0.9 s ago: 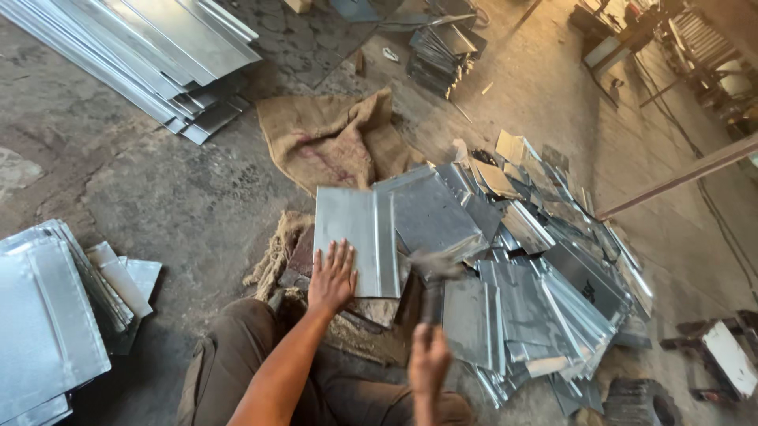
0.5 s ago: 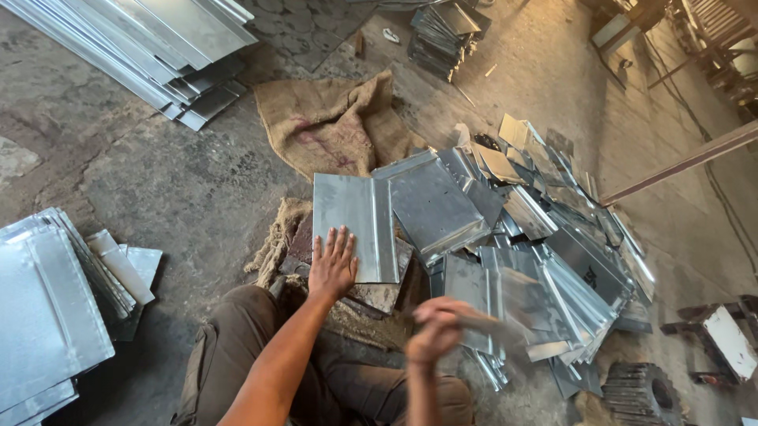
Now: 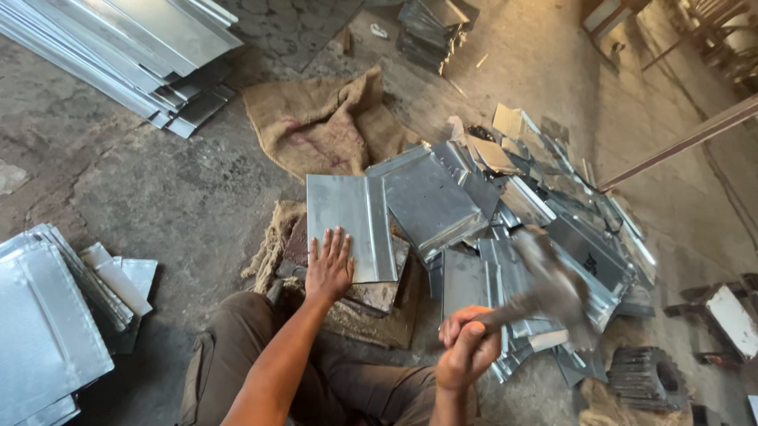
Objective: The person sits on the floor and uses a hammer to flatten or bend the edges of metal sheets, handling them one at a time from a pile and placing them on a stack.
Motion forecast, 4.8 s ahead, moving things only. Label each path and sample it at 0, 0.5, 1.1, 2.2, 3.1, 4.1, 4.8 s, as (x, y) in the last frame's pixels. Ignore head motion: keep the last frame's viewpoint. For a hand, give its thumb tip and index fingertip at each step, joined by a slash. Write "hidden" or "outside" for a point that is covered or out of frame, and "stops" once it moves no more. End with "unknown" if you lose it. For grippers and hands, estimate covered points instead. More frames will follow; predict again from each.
hammer: (527, 304) (471, 278) (454, 284) (434, 299) (435, 295) (423, 345) (387, 311)
ridged galvanized metal sheet: (351, 228) (348, 227) (346, 228) (346, 231) (347, 239) (337, 277) (322, 260)
left hand: (352, 260)/(347, 234) (351, 261)/(345, 236) (350, 262)/(345, 238) (351, 261)/(347, 237) (351, 276)/(347, 250) (322, 304)/(288, 275) (306, 289)/(284, 288)
right hand: (474, 327)/(462, 317) (449, 320)/(442, 321) (436, 335)/(426, 335) (418, 335)/(419, 326) (419, 345)/(428, 322) (415, 350)/(411, 357) (384, 341)/(402, 315)

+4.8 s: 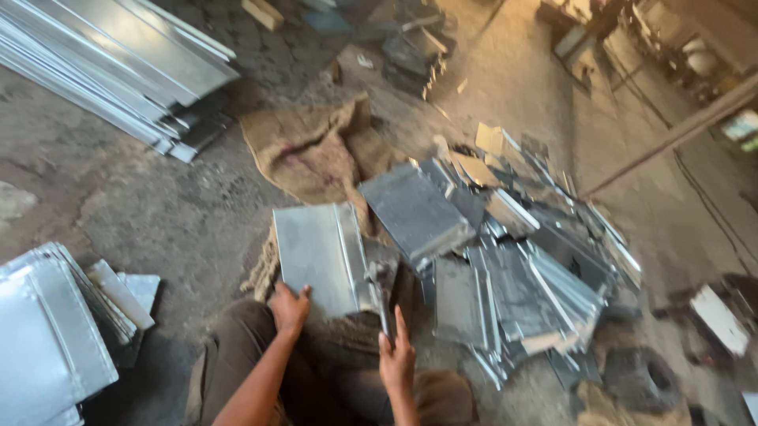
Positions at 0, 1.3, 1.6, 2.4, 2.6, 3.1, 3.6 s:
hammer: (383, 301) (406, 296) (389, 294) (386, 290) (408, 301) (433, 324) (431, 342)
ridged galvanized metal sheet: (322, 260) (333, 275) (333, 284) (330, 300) (327, 298) (162, 275) (78, 306)
left hand: (308, 286)/(287, 286) (311, 295)/(288, 294) (311, 302)/(287, 301) (305, 317)/(282, 314) (283, 301)/(279, 308) (78, 312)/(88, 317) (85, 339)/(28, 364)
right hand: (381, 328)/(397, 304) (398, 331)/(409, 313) (388, 324)/(397, 305) (388, 321)/(398, 304) (405, 330)/(414, 319) (415, 324)/(417, 329) (418, 333)/(421, 345)

